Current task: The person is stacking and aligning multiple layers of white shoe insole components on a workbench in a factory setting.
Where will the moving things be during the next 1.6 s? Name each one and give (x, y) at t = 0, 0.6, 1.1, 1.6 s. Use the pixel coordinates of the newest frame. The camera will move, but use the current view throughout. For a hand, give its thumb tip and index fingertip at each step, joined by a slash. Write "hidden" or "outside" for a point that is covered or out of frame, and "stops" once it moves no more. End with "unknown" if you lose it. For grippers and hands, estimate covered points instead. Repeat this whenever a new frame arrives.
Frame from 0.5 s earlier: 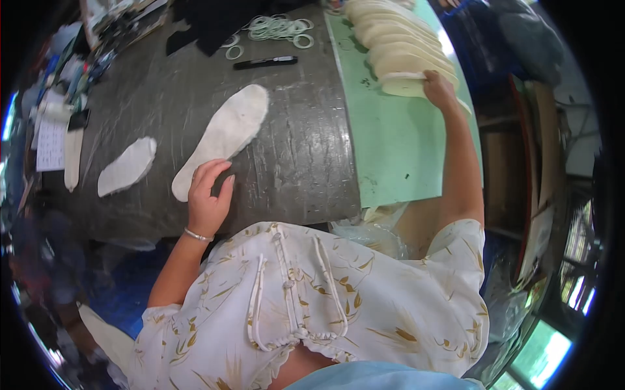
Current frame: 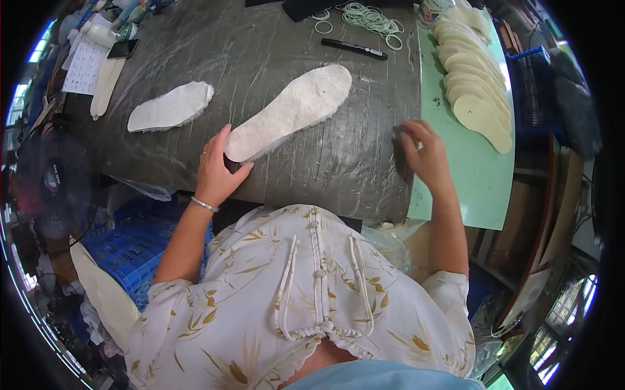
white fleece insole stack: (291, 111) (296, 118) (286, 152) (286, 152)
left hand: (247, 163)/(228, 126) (235, 147)/(232, 114) (171, 210)/(156, 202) (141, 306)/(129, 307)
right hand: (407, 136)/(405, 123) (374, 101)/(374, 107) (412, 105)/(413, 111) (244, 128)/(245, 123)

